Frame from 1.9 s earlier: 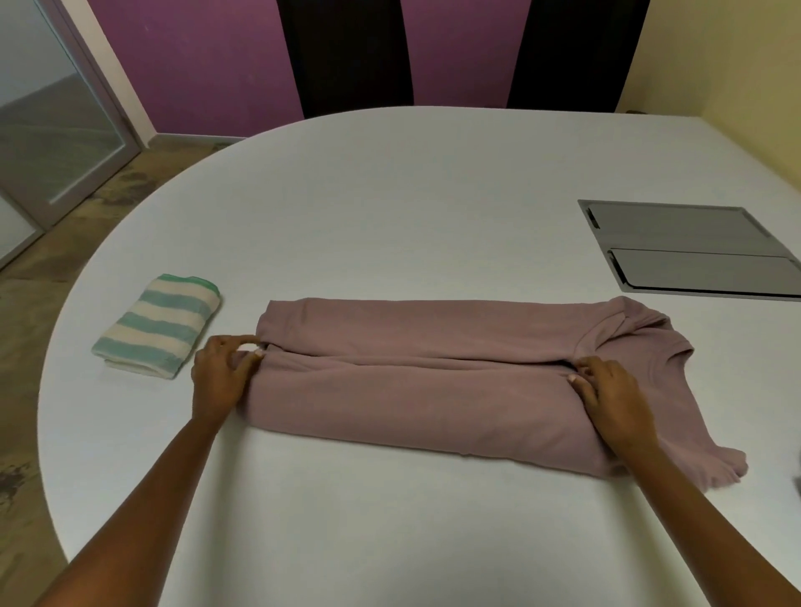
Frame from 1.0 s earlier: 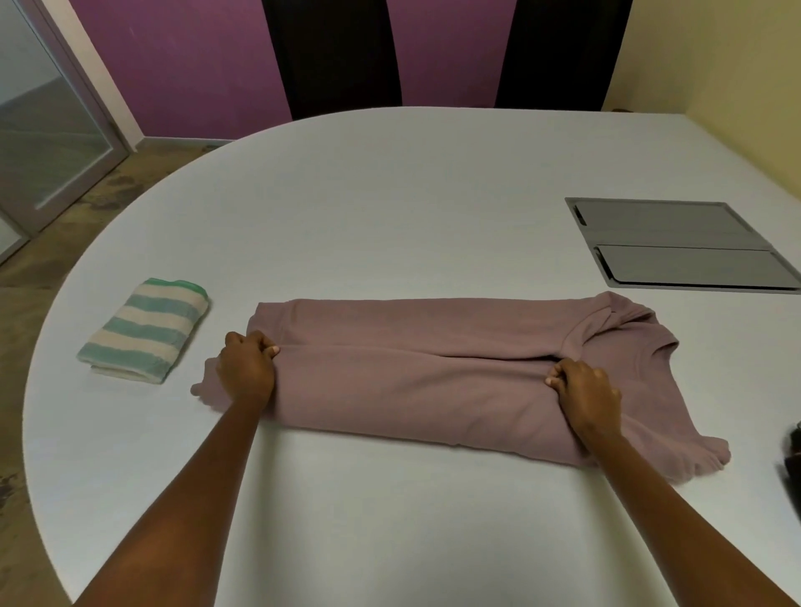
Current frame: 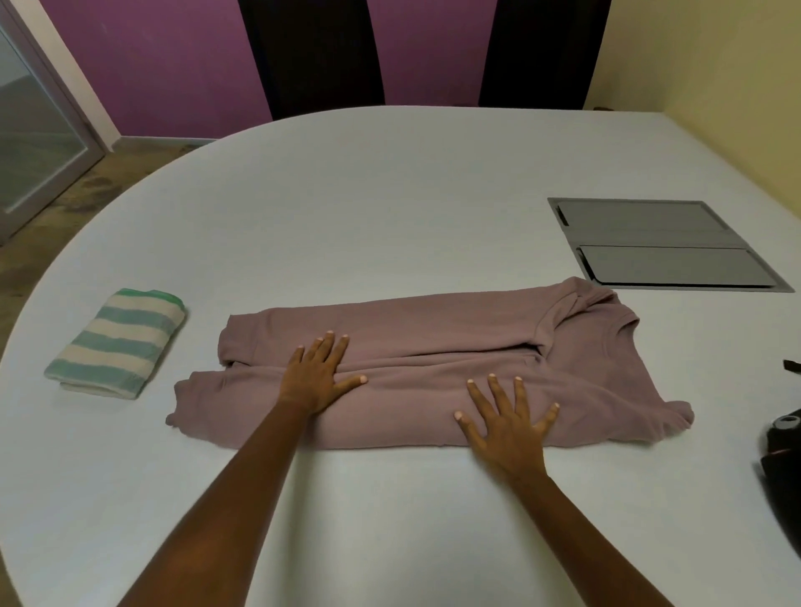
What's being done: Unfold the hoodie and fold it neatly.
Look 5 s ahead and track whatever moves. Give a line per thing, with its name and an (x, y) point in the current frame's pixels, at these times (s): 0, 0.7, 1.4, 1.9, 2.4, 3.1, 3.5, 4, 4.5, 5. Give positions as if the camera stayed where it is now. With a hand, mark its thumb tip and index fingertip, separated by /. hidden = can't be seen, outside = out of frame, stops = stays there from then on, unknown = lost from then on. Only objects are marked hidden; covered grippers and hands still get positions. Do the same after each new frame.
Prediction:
mauve pink hoodie: (432, 369) (379, 359) (463, 383) (473, 388) (475, 407) (473, 414) (475, 409) (477, 407) (473, 401) (471, 402)
left hand: (364, 378)/(343, 332) (360, 398)/(319, 372) (456, 425)/(448, 392) (476, 558)/(465, 505) outside/(469, 560) (535, 598)/outside (501, 551)/(508, 560) (488, 552)/(482, 531) (397, 564)/(462, 527) (425, 512)/(447, 498)
right hand: (460, 404)/(470, 405) (464, 361)/(454, 328) (469, 430)/(487, 396) (493, 525)/(515, 485) (505, 588)/(517, 549) (592, 553)/(578, 552) (561, 565)/(548, 544) (485, 605)/(513, 528) outside/(525, 529) outside/(524, 534)

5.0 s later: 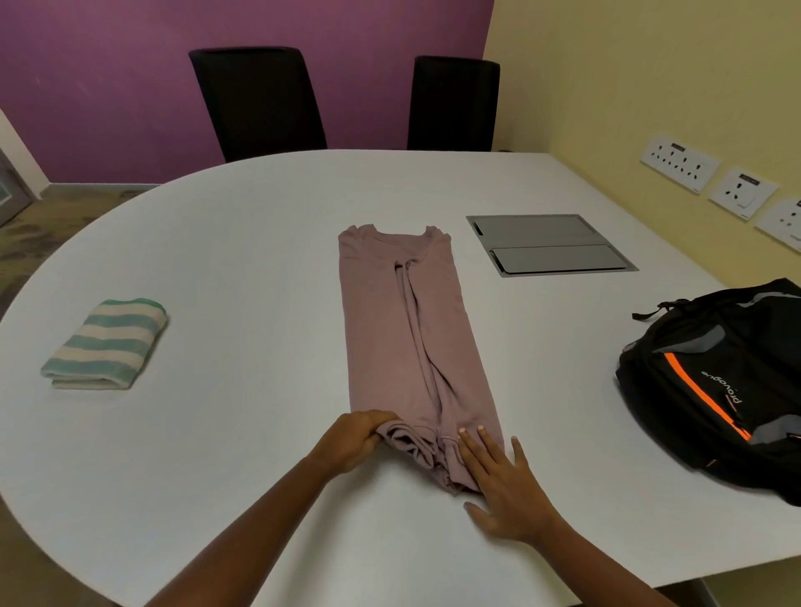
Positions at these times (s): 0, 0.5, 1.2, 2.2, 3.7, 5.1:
mauve pink hoodie: (413, 344) (403, 351) (398, 371) (398, 371) (398, 365) (411, 367)
left hand: (387, 424)/(402, 416) (378, 410)/(393, 402) (330, 321)/(334, 333) (325, 340)/(327, 345) (311, 389)/(312, 387) (371, 314)/(346, 320)
right hand: (467, 509)/(459, 431) (491, 452)/(461, 419) (441, 312)/(459, 314) (448, 317)/(446, 323) (475, 385)/(459, 352) (487, 351)/(485, 358)

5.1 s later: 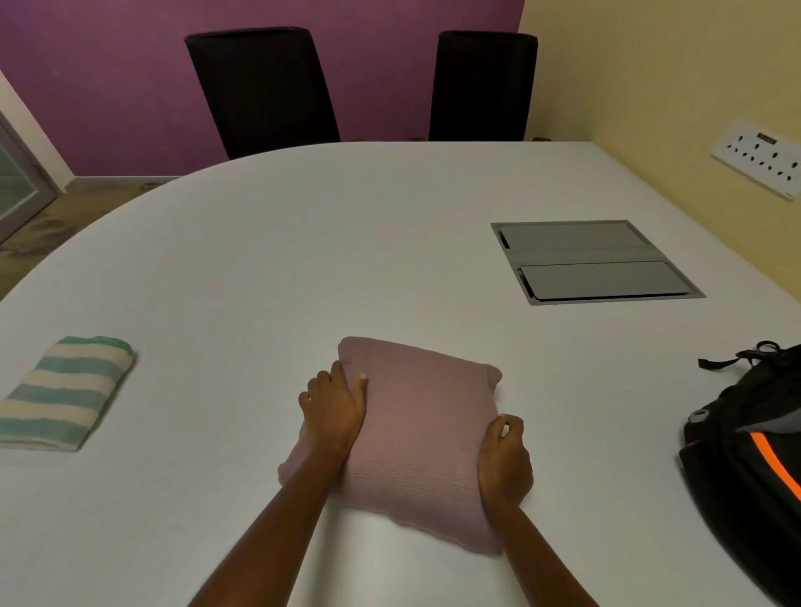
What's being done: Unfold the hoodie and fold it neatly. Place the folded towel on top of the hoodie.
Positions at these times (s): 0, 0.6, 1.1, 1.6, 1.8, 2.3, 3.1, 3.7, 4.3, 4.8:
mauve pink hoodie: (411, 438) (394, 448) (390, 440) (377, 401) (368, 389) (363, 374) (353, 373) (325, 382) stops
green and white striped towel: (65, 392) (65, 392) (65, 392) (65, 392) (65, 392) (65, 392) (65, 392) (65, 392) (65, 392) (93, 394)
left hand: (362, 369)/(335, 369) (397, 439)/(390, 395) (393, 449)/(385, 413) (367, 397)/(352, 401) (351, 407)/(331, 389) (335, 381)/(314, 376) (310, 382)/(273, 384) (265, 391)/(246, 395) (61, 363)/(41, 351) (64, 396)/(68, 418)
right hand: (508, 423)/(505, 426) (398, 449)/(410, 421) (391, 437)/(403, 427) (377, 393)/(387, 387) (370, 378)/(382, 375) (360, 380)/(376, 363) (382, 368)/(446, 371) (357, 384)/(413, 370) (94, 399)/(131, 371) (89, 413)/(104, 413)

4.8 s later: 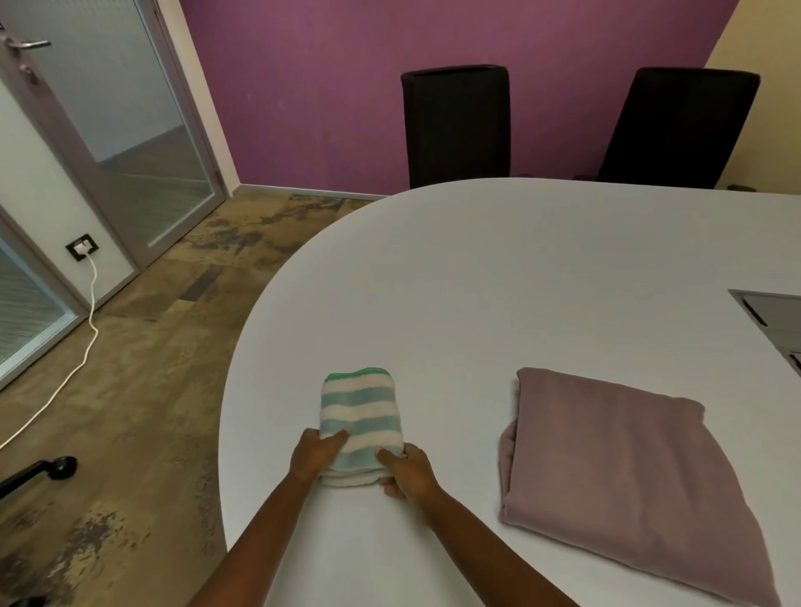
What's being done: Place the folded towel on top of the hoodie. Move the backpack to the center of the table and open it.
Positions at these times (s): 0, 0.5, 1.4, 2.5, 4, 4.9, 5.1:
mauve pink hoodie: (622, 473) (622, 473) (616, 473) (479, 435) (417, 426) stops
green and white striped towel: (360, 423) (487, 393) (626, 447) (485, 413) (425, 416) stops
left hand: (355, 426)/(333, 441) (471, 402)/(459, 393) (603, 423)/(513, 405) (427, 399)/(411, 413) (491, 587)/(456, 566) outside outside
right hand: (374, 448)/(379, 449) (508, 446)/(511, 427) (727, 466)/(765, 466) (577, 431)/(567, 443) outside outside outside

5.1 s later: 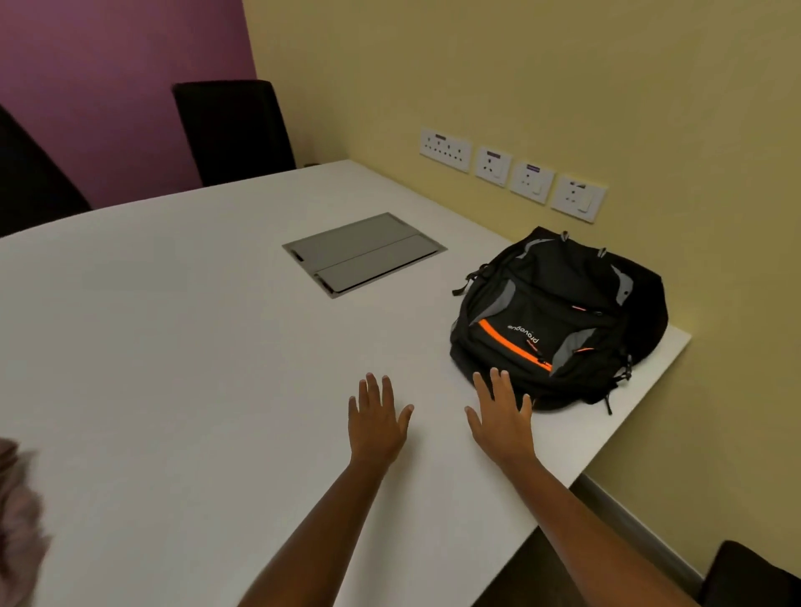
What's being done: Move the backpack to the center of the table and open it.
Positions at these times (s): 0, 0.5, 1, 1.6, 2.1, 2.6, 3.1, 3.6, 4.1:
black backpack with orange stripe: (558, 318) (558, 318) (560, 322) (550, 338) (549, 343) (532, 329) (423, 318) (263, 372) (212, 407)
left hand: (408, 403)/(382, 372) (485, 357)/(478, 326) (521, 346)/(500, 353) (492, 312)/(465, 309) (489, 316)/(468, 320) (467, 306)/(451, 304) (348, 315)/(339, 315) (158, 399)/(145, 404) (115, 464)/(96, 482)
right hand: (470, 450)/(481, 409) (502, 390)/(516, 363) (531, 388)/(521, 389) (599, 336)/(641, 331) (605, 350)/(617, 361) (588, 319)/(595, 314) (474, 294)/(478, 285) (317, 325)/(324, 310) (283, 359)/(297, 336)

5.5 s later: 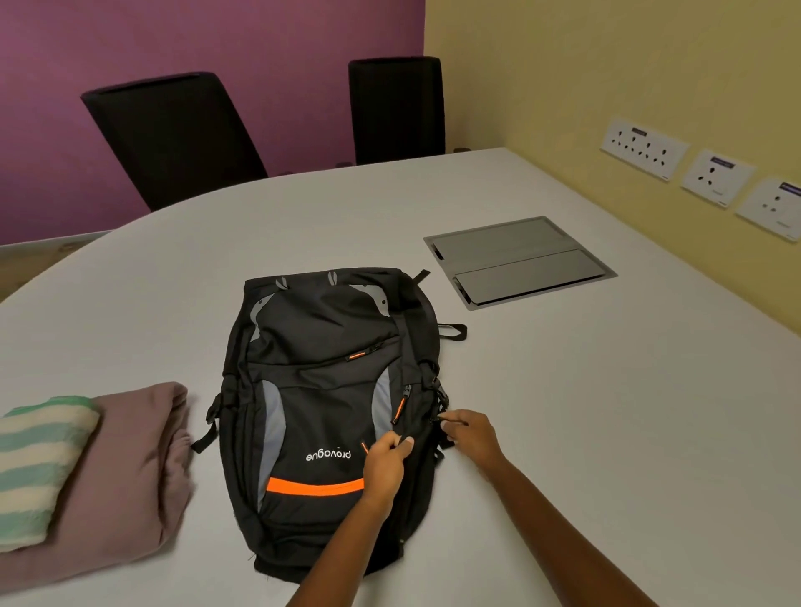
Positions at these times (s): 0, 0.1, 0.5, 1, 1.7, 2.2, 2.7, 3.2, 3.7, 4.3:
black backpack with orange stripe: (330, 411) (331, 410) (333, 410) (334, 413) (355, 396) (360, 399) (367, 398) (363, 404) (353, 424) (352, 422)
left hand: (409, 439)/(400, 454) (408, 441)/(398, 454) (415, 442)/(407, 459) (429, 434)/(418, 450) (440, 369)/(433, 376) (453, 447)/(438, 443) (456, 424)/(449, 433) (424, 519)/(406, 507) (363, 551)/(371, 576) (364, 553)/(359, 574)
right hand: (446, 427)/(442, 420) (442, 423)/(440, 419) (454, 444)/(435, 447) (456, 437)/(448, 430) (456, 459)/(447, 444) (469, 479)/(461, 476) (430, 534)/(419, 535) (427, 555)/(418, 558) (417, 594)/(395, 551) (421, 596)/(408, 564)

